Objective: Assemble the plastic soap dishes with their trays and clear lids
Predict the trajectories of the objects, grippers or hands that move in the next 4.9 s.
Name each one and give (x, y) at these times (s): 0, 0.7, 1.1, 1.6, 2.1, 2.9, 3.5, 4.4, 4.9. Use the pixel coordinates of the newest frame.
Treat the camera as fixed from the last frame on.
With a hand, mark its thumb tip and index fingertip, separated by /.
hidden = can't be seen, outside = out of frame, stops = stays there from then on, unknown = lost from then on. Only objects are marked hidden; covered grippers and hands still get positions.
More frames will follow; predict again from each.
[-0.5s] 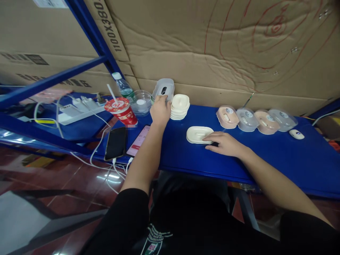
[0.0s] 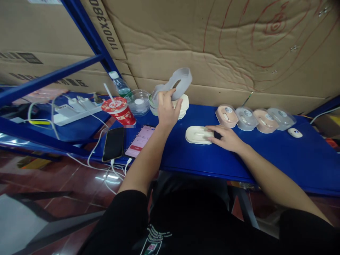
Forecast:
gray slotted soap tray: (177, 84) (201, 133) (200, 133) (199, 133) (199, 133) (199, 133) (199, 135) (200, 128) (210, 117)
clear plastic lid: (139, 101) (139, 101) (139, 101) (141, 98) (141, 99) (199, 107) (199, 131) (199, 126) (210, 115)
left hand: (180, 99)/(175, 90) (194, 123)/(191, 125) (194, 124)/(190, 126) (151, 100)/(143, 91) (147, 105)/(149, 101) (191, 107)/(187, 101) (195, 123)/(189, 123) (192, 111)/(191, 118) (202, 126)/(202, 122)
right hand: (208, 138)/(205, 128) (211, 126)/(219, 135) (209, 127)/(218, 136) (209, 129)/(217, 137) (209, 130)/(216, 137) (214, 126)/(218, 112) (208, 125)/(216, 138) (207, 137)/(203, 127) (213, 126)/(211, 116)

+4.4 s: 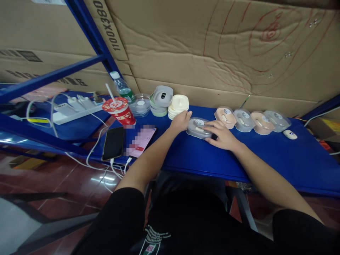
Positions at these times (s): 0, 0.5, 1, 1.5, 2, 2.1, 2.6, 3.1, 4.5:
gray slotted soap tray: (199, 129) (209, 118) (217, 115) (222, 115) stops
clear plastic lid: (199, 126) (209, 116) (217, 113) (223, 113) stops
cream soap dish base: (180, 103) (180, 103) (180, 103) (180, 103) (181, 104) (185, 102) (200, 131) stops
gray slotted soap tray: (163, 96) (163, 96) (163, 96) (163, 96) (163, 96) (163, 96) (163, 96) (172, 97) (201, 132)
pink lidded soap dish: (225, 118) (228, 114) (235, 113) (241, 115) stops
gray lidded soap dish: (244, 120) (244, 120) (253, 119) (260, 120) stops
pink lidded soap dish: (262, 123) (262, 123) (271, 123) (278, 124) stops
gray lidded soap dish: (277, 120) (277, 120) (288, 121) (294, 123) stops
left hand: (191, 112)/(190, 118) (201, 127)/(201, 123) (201, 131)/(201, 125) (193, 119)/(190, 111) (183, 114)/(181, 109) (186, 114)/(184, 109) (195, 123)/(190, 123) (167, 108)/(170, 100) (161, 101)/(159, 95)
right hand: (206, 137)/(202, 128) (212, 127)/(210, 117) (218, 122)/(218, 113) (223, 121)/(225, 112) (218, 123)/(221, 113) (216, 123)/(220, 113) (205, 142)/(203, 137) (208, 137)/(205, 131) (210, 127)/(215, 134)

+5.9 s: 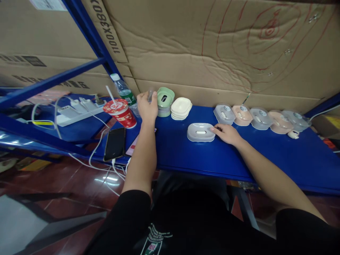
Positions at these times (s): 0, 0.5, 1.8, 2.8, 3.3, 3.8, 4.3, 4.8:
gray slotted soap tray: (201, 132) (201, 132) (202, 124) (207, 113) stops
clear plastic lid: (146, 98) (198, 98) (202, 121) (208, 111) stops
cream soap dish base: (181, 106) (181, 106) (181, 106) (183, 107) (204, 128) (201, 132) stops
left hand: (156, 92)/(154, 93) (191, 109)/(193, 102) (198, 120)/(193, 116) (184, 118)/(184, 109) (204, 132)/(199, 128) (172, 111)/(168, 100) (168, 111)/(167, 107) (167, 110)/(165, 103)
right hand: (210, 128)/(213, 132) (214, 124)/(221, 110) (208, 133)/(205, 123) (208, 129)/(206, 117) (203, 138)/(202, 122) (202, 142)/(197, 131) (207, 136)/(203, 127) (207, 136)/(203, 128)

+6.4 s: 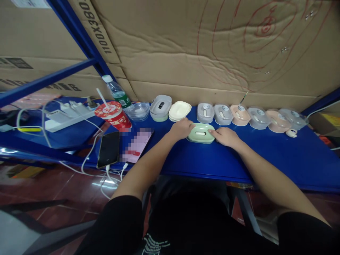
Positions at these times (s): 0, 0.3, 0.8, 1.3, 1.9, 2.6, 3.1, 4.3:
green slotted soap tray: (201, 133) (201, 132) (200, 134) (200, 134) (200, 134) (200, 134) (201, 135) (232, 136)
clear plastic lid: (139, 110) (139, 110) (139, 110) (138, 108) (178, 94) (201, 124) (201, 131) (231, 132)
left hand: (194, 124)/(193, 128) (194, 123)/(193, 128) (168, 101)/(166, 94) (145, 111)/(146, 107) (178, 103)/(179, 97) (202, 121)/(202, 109) (195, 122)/(196, 119) (190, 118)/(189, 113)
right hand: (208, 130)/(217, 141) (209, 127)/(215, 140) (209, 128)/(216, 139) (208, 130)/(216, 141) (212, 125)/(215, 121) (216, 123)/(215, 121) (210, 124)/(209, 121) (225, 135)/(228, 126)

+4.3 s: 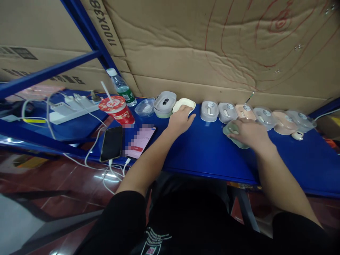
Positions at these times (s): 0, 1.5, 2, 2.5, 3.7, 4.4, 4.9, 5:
green slotted soap tray: (235, 135) (266, 142) stops
clear plastic lid: (235, 132) (267, 139) stops
cream soap dish base: (184, 106) (201, 134) (201, 134) (201, 134) (201, 134) (201, 134) hidden hidden
gray slotted soap tray: (165, 102) (165, 99) (178, 96) (206, 127) (203, 132) stops
clear plastic lid: (146, 107) (146, 107) (146, 107) (146, 107) (147, 103) (206, 117) (205, 132) (204, 131)
left hand: (193, 115)/(192, 110) (175, 113)/(172, 105) (176, 104)/(174, 98) (199, 118)/(194, 116) (152, 106)/(150, 99) (205, 118)/(207, 111) (197, 122)/(195, 128) (198, 122)/(197, 126)
right hand: (228, 135)/(232, 126) (231, 115)/(227, 123) (224, 121)/(222, 119) (218, 121)/(216, 117) (211, 129)/(211, 126) (218, 124)/(218, 121) (213, 125)/(221, 136) (213, 129)/(222, 137)

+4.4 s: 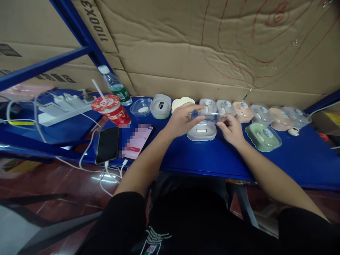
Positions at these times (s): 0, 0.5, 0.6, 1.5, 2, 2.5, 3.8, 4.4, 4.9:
gray slotted soap tray: (201, 131) (203, 134) (202, 133) (204, 131) (205, 130) (205, 133) (231, 134) (228, 134) (219, 133)
clear plastic lid: (205, 115) (203, 130) (202, 129) (204, 128) (205, 127) (205, 130) (231, 132) (228, 132) (219, 130)
left hand: (204, 116)/(205, 109) (195, 120)/(193, 126) (196, 120)/(195, 124) (198, 125)/(198, 122) (202, 124)/(200, 120) (202, 124)/(202, 123) (201, 120)/(197, 116) (209, 138)/(206, 128) (211, 140)/(208, 132)
right hand: (216, 122)/(216, 119) (212, 123)/(219, 134) (211, 127)/(221, 135) (212, 131)/(223, 136) (214, 123)/(216, 126) (215, 124)/(213, 122) (233, 133)/(249, 133) (224, 130)/(227, 122) (221, 125)/(219, 116)

